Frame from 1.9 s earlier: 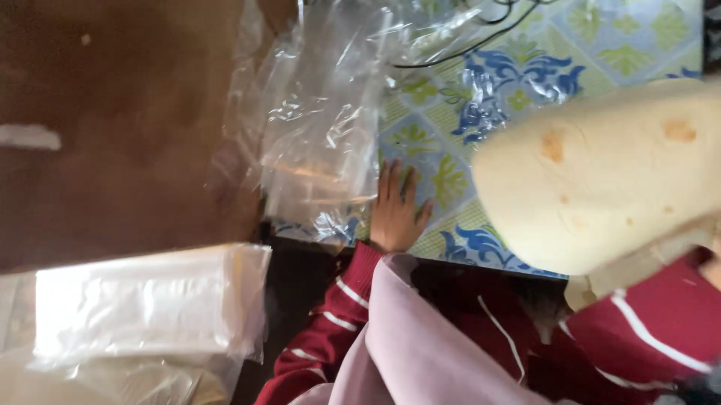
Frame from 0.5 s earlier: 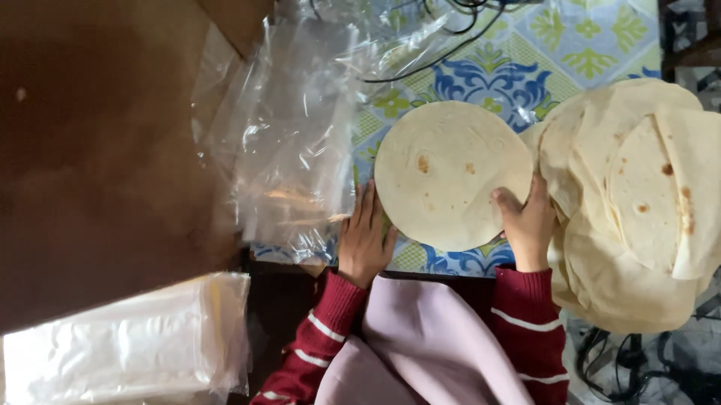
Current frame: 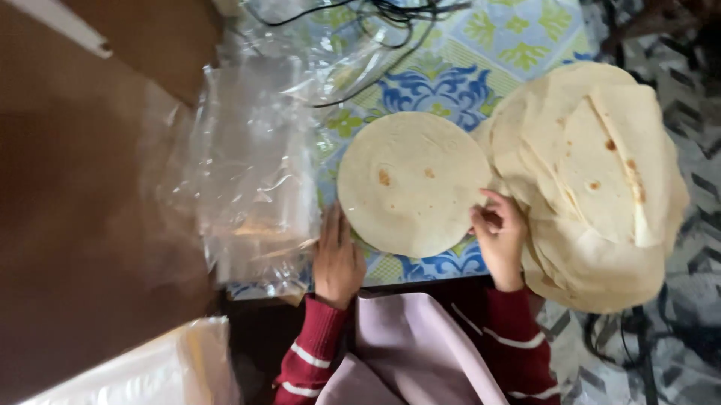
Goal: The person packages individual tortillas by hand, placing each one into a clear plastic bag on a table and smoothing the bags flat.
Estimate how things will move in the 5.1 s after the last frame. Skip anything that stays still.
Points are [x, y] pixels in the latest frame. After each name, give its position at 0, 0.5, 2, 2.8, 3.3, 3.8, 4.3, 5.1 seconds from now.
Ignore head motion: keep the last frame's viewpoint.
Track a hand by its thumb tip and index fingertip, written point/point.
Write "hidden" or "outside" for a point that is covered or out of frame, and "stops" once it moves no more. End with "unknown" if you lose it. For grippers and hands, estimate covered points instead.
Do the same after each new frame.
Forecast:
clear plastic sheet: hidden hidden hidden hidden [240, 177] [236, 178] [367, 210] [394, 190]
left hand: [357, 245]/[343, 210] [367, 244]/[340, 208] [327, 129]/[330, 121] [440, 372]/[469, 365] [315, 294]/[317, 285] [272, 220]/[258, 200] [399, 239]/[414, 225] [404, 201]/[380, 163]
right hand: [473, 212]/[484, 191] [462, 242]/[462, 224] [415, 257]/[429, 220] [421, 256]/[429, 214] [273, 247]/[255, 204] [287, 213]/[280, 189] [417, 228]/[398, 211] [434, 180]/[431, 175]

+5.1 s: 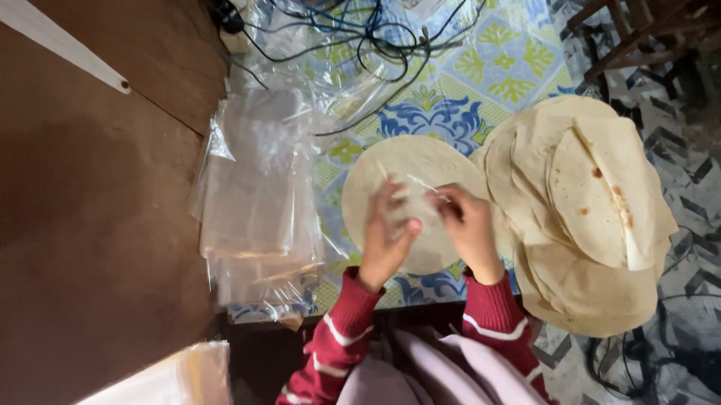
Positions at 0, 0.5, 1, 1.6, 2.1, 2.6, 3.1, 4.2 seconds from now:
clear plastic sheet: [406, 208] [411, 201] [417, 202] [416, 202] [419, 201] [430, 200] stops
left hand: [415, 218]/[392, 182] [349, 204]/[340, 186] [360, 235]/[363, 223] [366, 242]/[353, 224] [370, 251]/[366, 219] [384, 259]/[371, 217] [385, 259]/[370, 217] [389, 253]/[378, 213]
right hand: [445, 198]/[441, 193] [480, 163]/[487, 157] [473, 182]/[488, 155] [482, 226]/[490, 197] [492, 220]/[487, 200] [507, 222]/[507, 203] [644, 177]/[645, 177] [660, 211]/[666, 226]

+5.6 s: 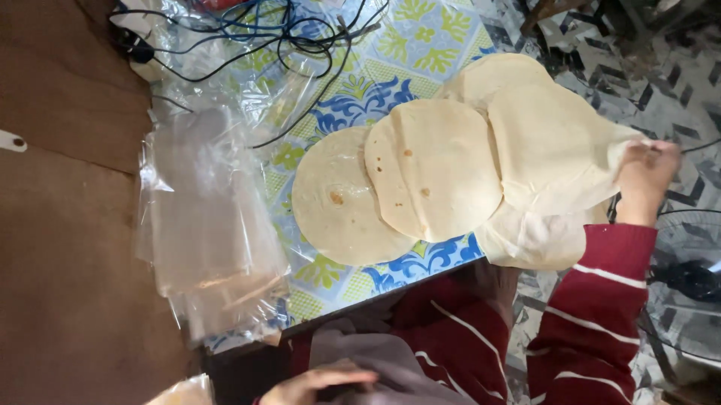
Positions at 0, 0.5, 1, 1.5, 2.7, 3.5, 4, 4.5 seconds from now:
tortilla with dark scorch spots: [434, 169] [434, 169] [434, 169] [434, 169] [428, 170] [585, 148] [568, 136] [574, 141]
plain pale tortilla: [558, 146] [557, 145] [562, 145] [559, 152] [537, 151] hidden hidden hidden
left hand: outside/[360, 375] [403, 311]/[409, 300] [428, 329]/[433, 318] [407, 328]/[404, 321] [376, 247]/[348, 208] [342, 224]/[309, 190] [337, 225]/[309, 190] [331, 234]/[308, 200]
right hand: [636, 147]/[649, 142] [586, 169]/[608, 158] [584, 177]/[605, 159] [576, 183]/[611, 163] [411, 215]/[411, 211] [717, 169]/[707, 153] [601, 144]/[601, 139] [611, 145]/[611, 142]

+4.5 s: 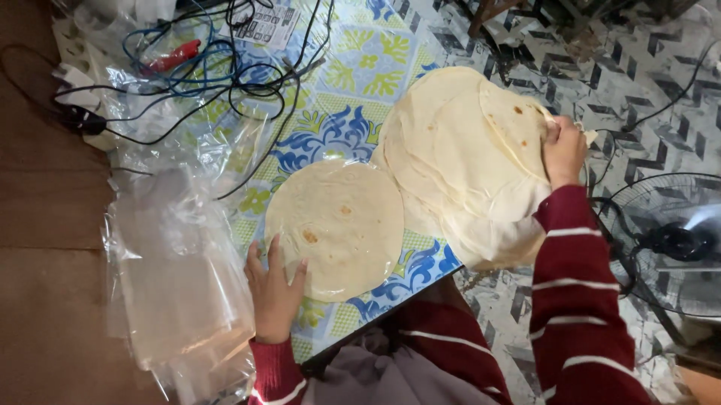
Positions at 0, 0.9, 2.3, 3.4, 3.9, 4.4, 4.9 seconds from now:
tortilla with dark scorch spots: [518, 129] [454, 180] stops
plain pale tortilla: hidden [521, 131] [415, 309] [337, 228] [339, 227] [330, 243] [339, 236]
left hand: [305, 265]/[275, 236] [336, 295]/[315, 266] [386, 340]/[396, 336] [307, 274]/[270, 237] [303, 269]/[269, 239] [326, 273]/[297, 249] [221, 290]/[189, 284]
right hand: [553, 126]/[552, 123] [570, 123]/[565, 121] [427, 248]/[405, 236] [384, 217]/[385, 187] [380, 242]/[393, 185] [345, 276]/[337, 238] [346, 270]/[338, 233]

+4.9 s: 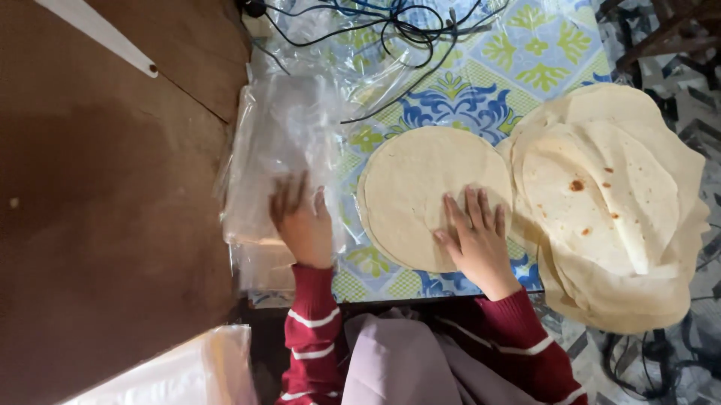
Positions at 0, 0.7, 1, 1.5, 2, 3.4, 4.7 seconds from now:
clear plastic sheet: [284, 163] [340, 186] [375, 184] [403, 188] [399, 183] [443, 194] [446, 205]
left hand: [325, 191]/[304, 171] [342, 204]/[303, 180] [404, 221]/[400, 185] [440, 224]/[432, 183] [396, 202]/[397, 188] [344, 187]/[334, 157] [388, 229]/[377, 191]
right hand: [438, 233]/[449, 195] [402, 236]/[399, 202] [398, 215]/[406, 175] [433, 186]/[434, 200] [418, 197]/[409, 196] [519, 210]/[524, 194] [517, 235]/[509, 198]

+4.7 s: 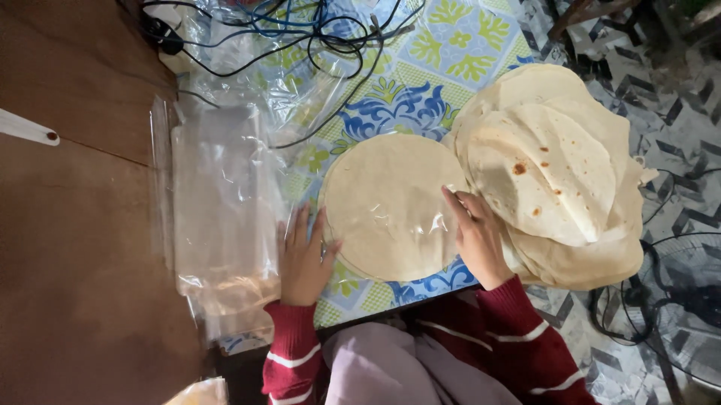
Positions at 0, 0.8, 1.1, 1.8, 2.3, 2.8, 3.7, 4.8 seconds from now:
left hand: [340, 242]/[321, 207] [339, 243]/[314, 215] [337, 243]/[313, 225] [323, 189]/[310, 169] [328, 205]/[321, 194] [323, 218]/[326, 192] [362, 235]/[319, 181] [361, 214]/[343, 179]
right hand: [464, 221]/[446, 189] [469, 208]/[461, 175] [466, 207]/[459, 176] [468, 209]/[456, 180] [464, 209]/[451, 179] [458, 209]/[450, 183] [438, 233]/[437, 162] [449, 243]/[432, 205]

